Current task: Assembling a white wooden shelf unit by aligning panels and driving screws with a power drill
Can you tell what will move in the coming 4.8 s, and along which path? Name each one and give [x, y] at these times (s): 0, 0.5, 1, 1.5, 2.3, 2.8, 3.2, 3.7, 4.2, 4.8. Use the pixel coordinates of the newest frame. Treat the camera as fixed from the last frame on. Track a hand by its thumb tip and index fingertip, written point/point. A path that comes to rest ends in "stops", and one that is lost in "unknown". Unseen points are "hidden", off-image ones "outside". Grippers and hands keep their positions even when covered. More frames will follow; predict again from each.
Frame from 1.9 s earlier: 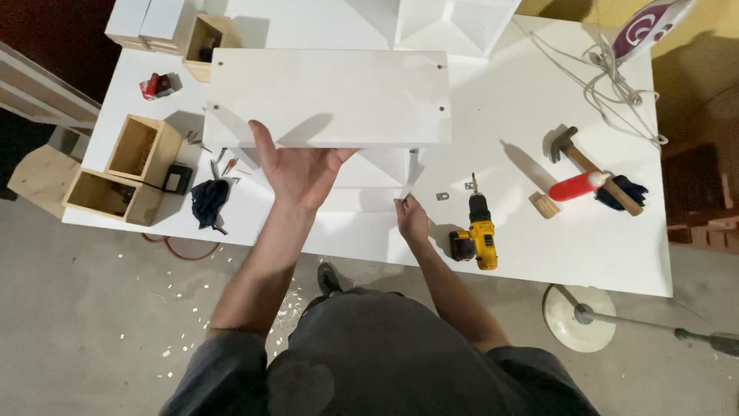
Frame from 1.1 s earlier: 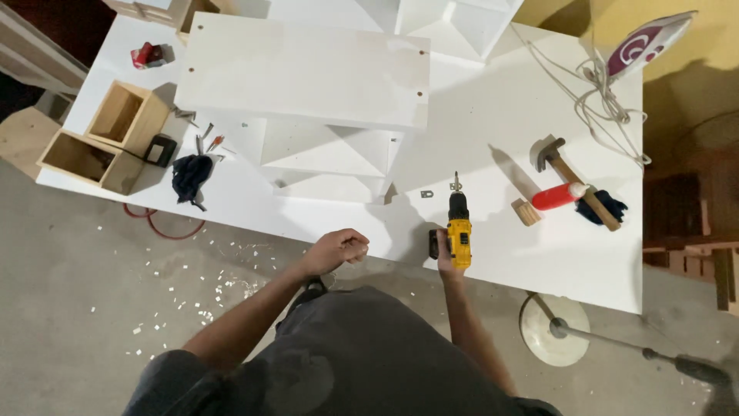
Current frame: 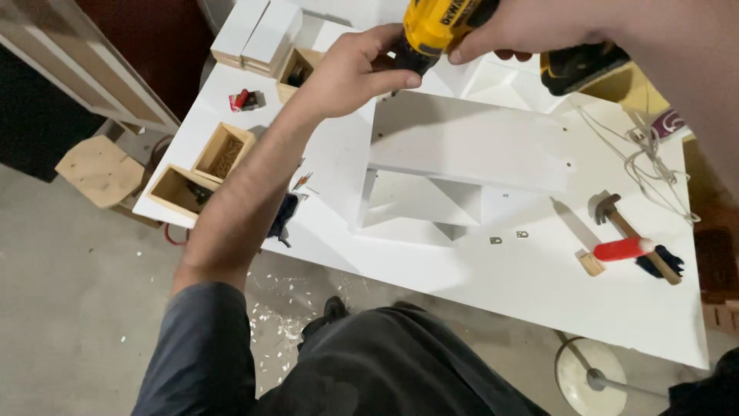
yellow cordless drill: [445, 21] [434, 4] [425, 1] outside outside outside outside outside [441, 1] [433, 29]
steel screwdriver bit: hidden hidden [388, 95] [389, 95] [385, 89] [384, 92] [382, 91] [383, 91] [382, 115] [383, 129]
left hand: [420, 79]/[424, 41] [402, 75]/[410, 54] [382, 93]/[391, 62] [378, 105]/[384, 89] [378, 102]/[384, 98] [372, 75]/[382, 39] outside [363, 52]/[383, 67] [382, 92]/[381, 89] [279, 179]/[279, 182]
right hand: [453, 59]/[460, 51] [430, 55]/[467, 46] [428, 50]/[469, 38] [430, 45]/[456, 39] [431, 39]/[449, 30] [430, 41]/[453, 25] [426, 36]/[441, 34] [427, 38]/[442, 31] [438, 63]/[439, 56] [432, 81]/[431, 76]

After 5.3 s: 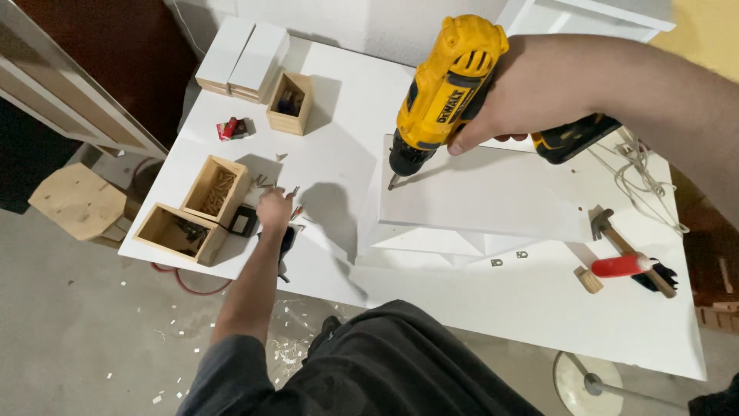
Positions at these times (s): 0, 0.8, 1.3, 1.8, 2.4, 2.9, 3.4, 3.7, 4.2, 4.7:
yellow cordless drill: [450, 90] [454, 84] [503, 75] [607, 91] [695, 105] [704, 89] [661, 83] [662, 87] [673, 91] [685, 96]
steel screwdriver bit: [394, 180] [399, 183] [410, 163] [514, 165] [604, 166] [602, 164] [601, 163] [599, 161] [598, 164] [609, 165]
long metal screw: hidden hidden hidden hidden [590, 170] [590, 170] [583, 168] [582, 168] [579, 168] [615, 173]
left hand: [292, 195]/[284, 193] [388, 193]/[396, 186] [357, 160]/[356, 157] [275, 202]/[272, 201] [551, 163]/[562, 154] [577, 158]/[559, 161] [563, 161]/[565, 158] [562, 162]/[568, 158] [563, 163]/[569, 163] [564, 249]/[551, 223]
right hand: [456, 151]/[456, 143] [462, 151]/[472, 144] [495, 137]/[462, 95] unknown

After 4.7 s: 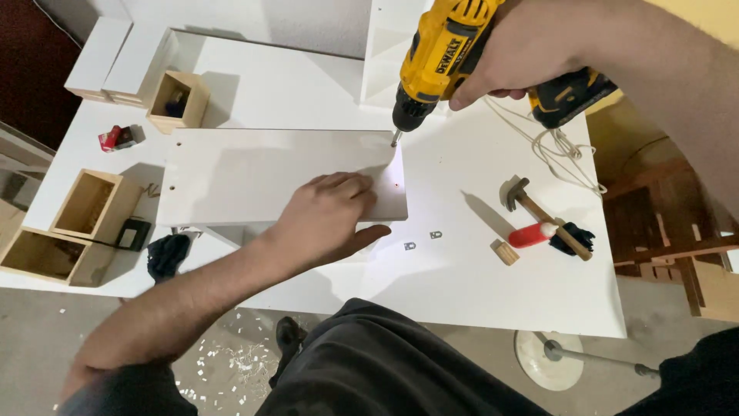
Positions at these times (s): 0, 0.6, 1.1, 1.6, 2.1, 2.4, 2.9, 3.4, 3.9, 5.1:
yellow cordless drill: [447, 52] [457, 49] [463, 61] [485, 85] [475, 84] [461, 85] [466, 83] [486, 80] [578, 160] [450, 280]
steel screwdriver bit: [397, 136] [399, 134] [399, 136] [404, 170] [401, 171] [400, 172] [400, 172] [405, 168] [441, 148] [431, 226]
left hand: [384, 230]/[366, 204] [383, 217]/[370, 201] [384, 217]/[370, 201] [380, 213]/[379, 196] [383, 216]/[377, 196] [386, 218]/[380, 198] [384, 216]/[379, 197] [383, 214]/[382, 194] [393, 173]/[386, 177] [379, 136]/[378, 135]
right hand: [451, 102]/[464, 93] [457, 102]/[465, 85] [462, 109]/[460, 77] [483, 133]/[465, 97] [468, 141]/[455, 126] [458, 141]/[437, 122] [461, 143]/[437, 124] [482, 143]/[461, 123] [538, 182]/[542, 181] [437, 273]/[439, 272]

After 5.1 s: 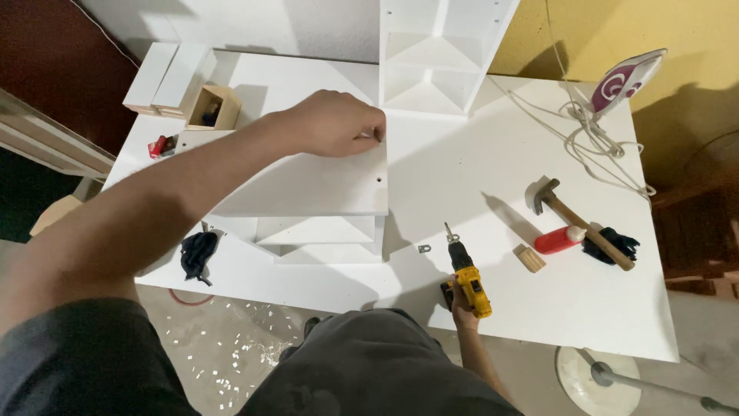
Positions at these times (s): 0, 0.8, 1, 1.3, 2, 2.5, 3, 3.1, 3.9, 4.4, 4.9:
yellow cordless drill: [468, 287] [492, 265] [550, 191] [501, 84] [415, 50] [400, 44] [423, 48] [502, 51] [469, 285] [471, 292] [479, 286]
steel screwdriver bit: [448, 230] [444, 211] [436, 152] [390, 136] [369, 134] [372, 135] [371, 133] [390, 117] [452, 234] [453, 238] [459, 236]
long metal screw: [378, 139] [373, 139] [372, 140] [367, 144] [367, 144] [368, 145] [366, 140] [366, 134] [363, 122] [202, 268] [230, 290]
left hand: [371, 138]/[373, 137] [369, 138]/[372, 136] [365, 141]/[380, 137] [369, 140]/[384, 145] [370, 144]/[379, 147] [375, 145]/[379, 147] [369, 144]/[371, 147] [369, 144]/[369, 144] [362, 133]/[361, 128] [215, 276]/[217, 267] [238, 294]/[239, 288]
right hand: [453, 278]/[456, 279] [467, 265]/[474, 266] [492, 206]/[506, 199] [473, 135]/[496, 128] [427, 105]/[449, 100] [423, 98]/[454, 89] [433, 104]/[447, 88] [483, 115]/[521, 94] [455, 277]/[472, 270] [455, 292]/[480, 288] [259, 295]/[256, 282]

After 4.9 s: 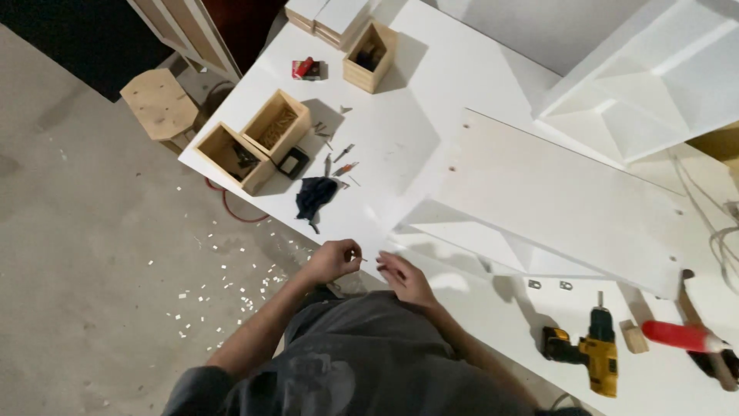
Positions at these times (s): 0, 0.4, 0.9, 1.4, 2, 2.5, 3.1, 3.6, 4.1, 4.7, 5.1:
yellow cordless drill: [595, 350] [595, 350] [595, 350] [595, 350] [595, 350] [597, 352] [606, 394] [550, 406] [532, 397] [435, 343] [451, 347]
steel screwdriver bit: [600, 298] [600, 298] hidden hidden hidden [601, 296] [561, 318] [501, 321] [459, 304] [392, 283] [384, 250]
orange-collared countersink bit: [344, 170] [344, 170] [344, 170] [344, 170] hidden hidden [505, 299] [502, 307] hidden hidden hidden
left hand: [359, 261]/[358, 254] [304, 191]/[304, 194] [321, 162]/[318, 163] [330, 149]/[330, 148] [352, 164]/[345, 161] [367, 253]/[361, 260] [514, 280]/[520, 297] [499, 274]/[510, 293] [514, 352]/[513, 350] [389, 279]/[400, 284] [363, 202]/[359, 200]
right hand: [380, 271]/[379, 257] [332, 185]/[334, 181] [337, 187]/[341, 181] [348, 250]/[353, 244] [461, 326]/[471, 333] [557, 346]/[583, 352] [553, 361]/[549, 373] [493, 362]/[494, 362] [474, 351]/[465, 363] [426, 328]/[428, 305] [436, 344]/[440, 318]

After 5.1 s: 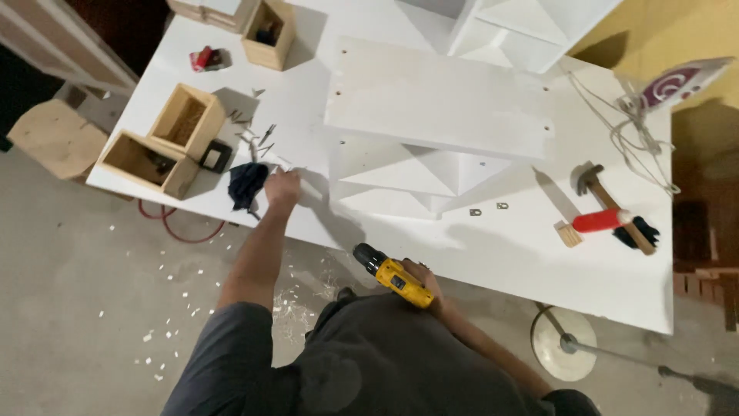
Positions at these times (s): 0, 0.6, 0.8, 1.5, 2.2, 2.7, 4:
yellow cordless drill: [398, 278] [421, 281] [424, 285] [452, 284] [478, 290] [478, 285] outside
steel screwdriver bit: [315, 208] [301, 176] stops
orange-collared countersink bit: hidden [343, 221] [365, 223] [404, 238] [426, 224] hidden [344, 82]
left hand: [295, 178]/[292, 179] [318, 194]/[340, 200] [339, 193]/[364, 211] [378, 205]/[397, 226] [403, 209]/[434, 201] [424, 281]/[423, 266] outside
right hand: [389, 284]/[389, 261] [413, 299]/[411, 263] [414, 302]/[410, 265] [417, 300]/[413, 257] [441, 297]/[433, 248] [461, 288]/[452, 260] [408, 52]/[434, 37]

